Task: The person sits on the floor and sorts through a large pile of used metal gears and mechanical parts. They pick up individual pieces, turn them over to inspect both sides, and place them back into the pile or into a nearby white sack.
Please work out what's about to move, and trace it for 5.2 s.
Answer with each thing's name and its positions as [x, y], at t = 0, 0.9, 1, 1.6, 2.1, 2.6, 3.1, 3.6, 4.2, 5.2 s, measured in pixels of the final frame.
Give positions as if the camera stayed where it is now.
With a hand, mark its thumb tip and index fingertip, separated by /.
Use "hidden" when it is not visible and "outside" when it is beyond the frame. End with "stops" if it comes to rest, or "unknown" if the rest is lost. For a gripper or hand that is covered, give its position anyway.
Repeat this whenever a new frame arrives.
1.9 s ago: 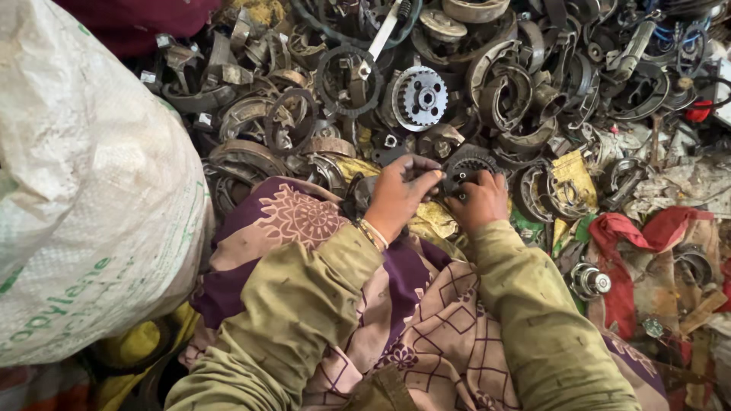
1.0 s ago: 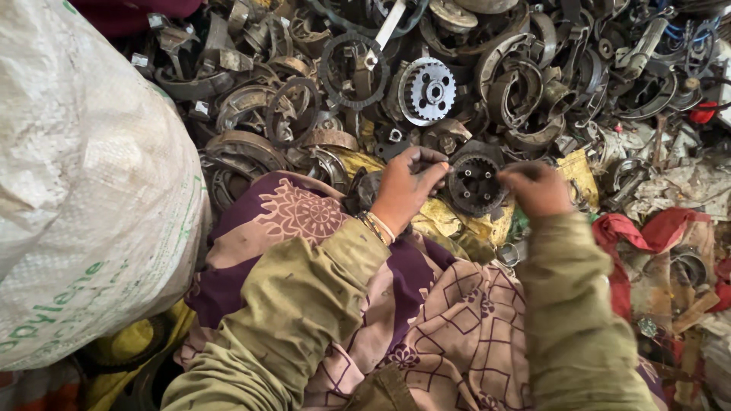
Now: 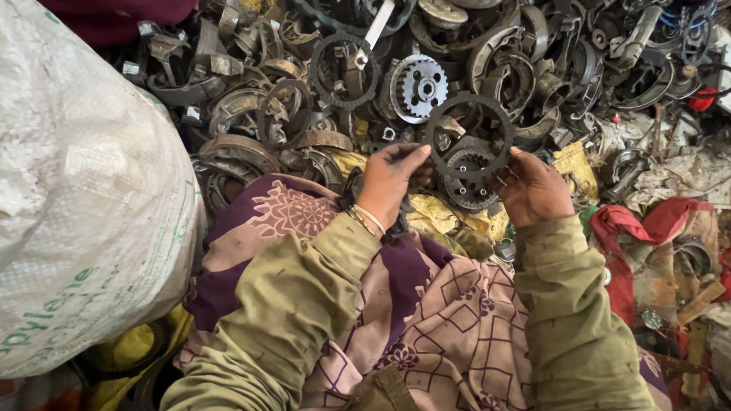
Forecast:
dark clutch friction ring: [469, 136] [340, 56] stops
dark clutch friction ring: hidden [471, 170] [472, 170] [505, 153] [456, 173] [442, 158] [365, 66] [345, 71] stops
dark clutch friction ring: hidden hidden hidden hidden hidden hidden hidden hidden [467, 169] [496, 146]
bunch of thin steel clutch rings: hidden hidden hidden [505, 155] [459, 175] [455, 164] [478, 154] [438, 162] [419, 162] [424, 162]
left hand: [423, 151]/[425, 149] [433, 156]/[433, 154] [433, 157]/[432, 155] [445, 165]/[447, 161] [454, 167]/[451, 169] [449, 168]/[439, 163] [358, 98]/[343, 82] [423, 132]/[414, 127] [426, 143]/[407, 123] [444, 156]/[437, 139]
right hand: [520, 153]/[511, 149] [448, 197]/[456, 187] [451, 194]/[457, 186] [553, 161]/[537, 151] [469, 190]/[460, 178] [464, 184]/[458, 173] [520, 159]/[511, 151] [460, 185]/[460, 172] [449, 200]/[458, 187] [505, 169]/[503, 159]

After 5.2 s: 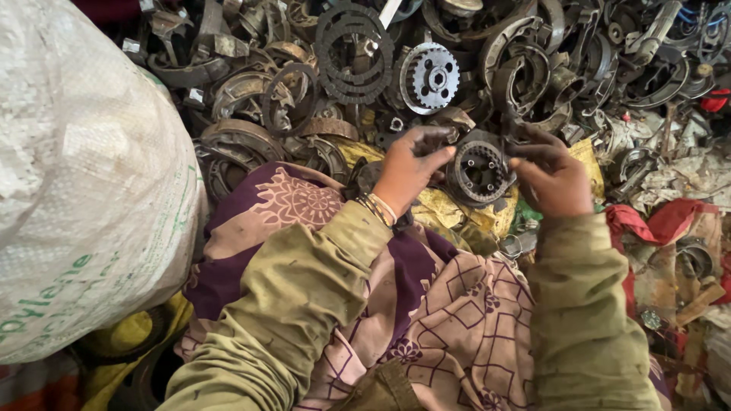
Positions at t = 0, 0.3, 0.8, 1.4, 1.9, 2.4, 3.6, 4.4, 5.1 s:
dark clutch friction ring: [508, 139] [463, 155] [452, 129] [364, 69] stops
dark clutch friction ring: hidden hidden hidden hidden hidden [476, 160] [478, 158] [527, 130] [370, 93]
black toothed clutch ring: hidden hidden hidden hidden hidden hidden hidden [526, 143] [372, 133]
bunch of thin steel clutch rings: [434, 154] [433, 161] [418, 158] [402, 154] [429, 168] [428, 160] stops
left hand: [455, 148]/[448, 131] [454, 152]/[444, 151] [429, 126]/[424, 128] [396, 114]/[403, 116] [449, 145]/[442, 132] [427, 125]/[428, 122] [432, 131]/[438, 125] [437, 133]/[435, 128] [439, 141]/[431, 124]
right hand: [517, 164]/[515, 153] [457, 185]/[459, 169] [476, 164]/[488, 145] [461, 192]/[476, 180] [514, 154]/[518, 154] [453, 197]/[467, 182] [448, 197]/[461, 181] [520, 152]/[526, 139] [453, 196]/[463, 180]

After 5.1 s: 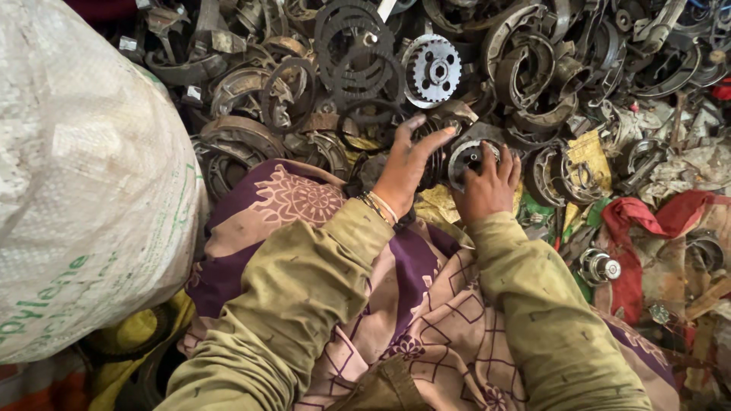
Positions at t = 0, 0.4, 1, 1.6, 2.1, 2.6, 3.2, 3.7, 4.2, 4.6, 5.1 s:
round clutch pressure plate with four posts: [479, 167] [480, 159] [499, 149] [509, 160] [489, 157] [484, 155] [485, 155] [512, 144] [560, 130] [554, 131] [555, 138]
left hand: [439, 136]/[431, 119] [445, 136]/[438, 122] [449, 141]/[438, 127] [451, 139]/[440, 125] [450, 141]/[440, 125] [451, 142]/[442, 126] [452, 142]/[443, 126] [451, 141]/[441, 127] [453, 143]/[449, 134] [452, 144]/[452, 140] [451, 145]/[453, 141]
right hand: [453, 192]/[464, 176] [469, 181]/[474, 175] [520, 157]/[527, 151] [554, 151]/[550, 144] [528, 155]/[566, 134] [465, 187]/[511, 129] [464, 184]/[516, 128] [503, 144]/[544, 131] [631, 137]/[550, 111] [622, 141]/[541, 106] [621, 134]/[545, 115]

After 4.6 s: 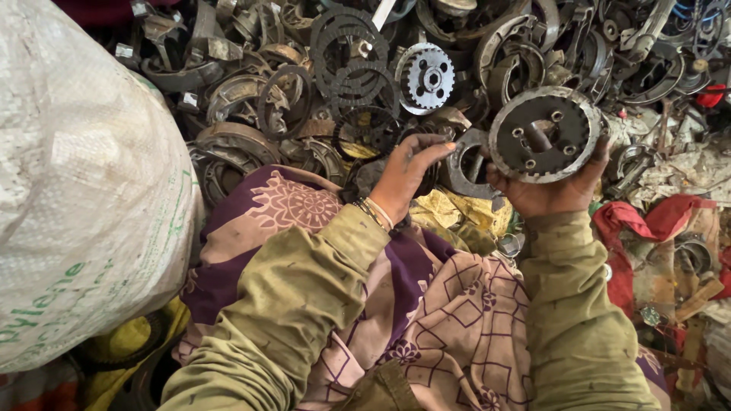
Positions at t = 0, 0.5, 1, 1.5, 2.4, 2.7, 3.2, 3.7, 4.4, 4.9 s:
bunch of thin steel clutch rings: [427, 163] [425, 164] [427, 164] [424, 165] [425, 166] [425, 167] [425, 165] [426, 165] [431, 160] [446, 157]
round clutch pressure plate with four posts: [545, 135] [546, 141] [536, 142] [520, 138] [486, 151] [485, 152] [533, 136] [561, 145] [513, 155] [532, 150]
left hand: [446, 148]/[446, 143] [444, 149]/[447, 145] [451, 149]/[451, 149] [448, 151]/[451, 151] [448, 152]/[451, 154] [449, 152]/[451, 153] [449, 153]/[448, 149] [450, 152]/[451, 151] [458, 151]/[459, 147] [477, 179]/[470, 151]
right hand: [613, 143]/[533, 109] [612, 136]/[537, 118] [604, 135]/[532, 115] [585, 143]/[513, 113] [486, 199]/[503, 114] [476, 203]/[504, 110] [585, 162]/[537, 108] [619, 151]/[547, 121] [578, 137]/[509, 117] [598, 143]/[534, 114]

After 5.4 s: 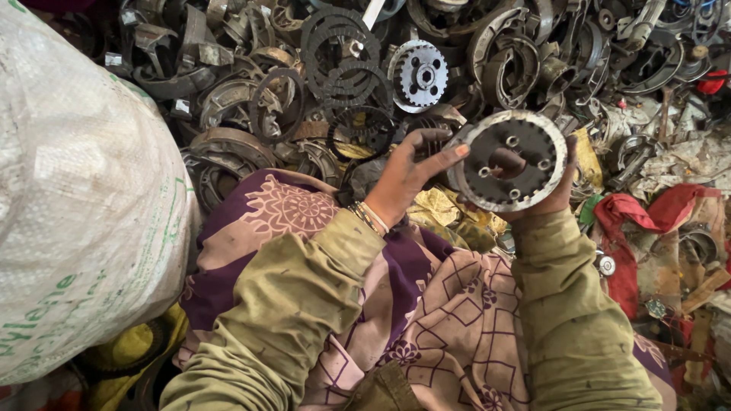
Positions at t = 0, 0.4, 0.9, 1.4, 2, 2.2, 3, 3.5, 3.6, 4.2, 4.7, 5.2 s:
bunch of thin steel clutch rings: [428, 146] [427, 146] [430, 145] [430, 142] [426, 147] [384, 122] outside stops
round clutch pressure plate with four posts: [511, 161] [482, 176] [448, 182] [462, 166] [558, 167] [605, 196] [602, 183] [599, 183] [600, 183] [580, 187] [541, 221] [525, 227]
left hand: [458, 153]/[451, 139] [453, 150]/[448, 136] [467, 170]/[439, 128] [458, 158]/[433, 108] [402, 128]/[426, 107] [328, 102]/[374, 77] outside [260, 53]/[309, 69] [275, 57]/[319, 71] [401, 110]/[435, 132] [554, 284]/[554, 173] [546, 274]/[554, 196]
right hand: [579, 137]/[512, 126] [547, 155]/[482, 140] [486, 174]/[457, 173] [510, 176]/[457, 137] [656, 173]/[551, 126] [714, 204]/[622, 141] [667, 207]/[603, 157] [672, 204]/[603, 156] [671, 210]/[607, 160] [654, 208]/[585, 159] [607, 214]/[526, 173] [578, 224]/[502, 189]

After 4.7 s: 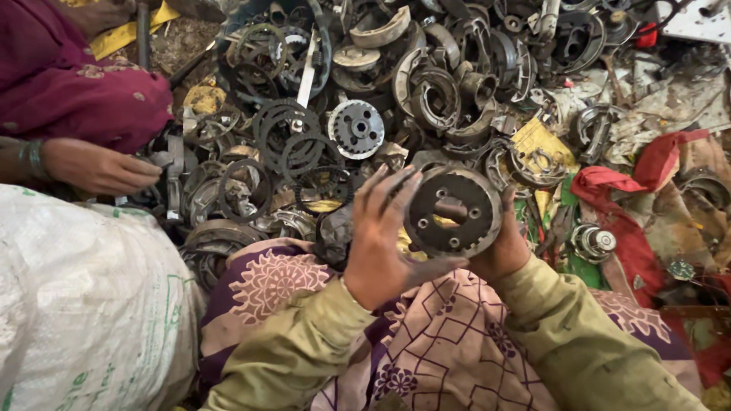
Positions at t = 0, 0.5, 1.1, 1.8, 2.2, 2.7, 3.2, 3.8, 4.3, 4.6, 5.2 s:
round clutch pressure plate with four posts: [452, 213] [443, 223] [421, 222] [417, 218] [418, 219] [417, 214] [419, 216] [422, 221] [398, 211] [389, 200] [443, 177]
left hand: [464, 263]/[415, 176] [461, 257]/[427, 193] [449, 249]/[418, 193] [437, 247]/[422, 195] [437, 245]/[423, 197] [432, 241]/[414, 188] [439, 248]/[412, 186] [441, 252]/[418, 189] [398, 224]/[399, 192] [354, 186]/[390, 177] [460, 194]/[423, 151]
right hand: [518, 187]/[448, 177] [494, 205]/[435, 197] [503, 182]/[439, 199] [441, 226]/[447, 204] [448, 221]/[450, 200] [458, 212]/[454, 202] [463, 208]/[457, 208] [494, 192]/[464, 210] [501, 190]/[464, 211] [506, 185]/[467, 209] [582, 153]/[531, 167]

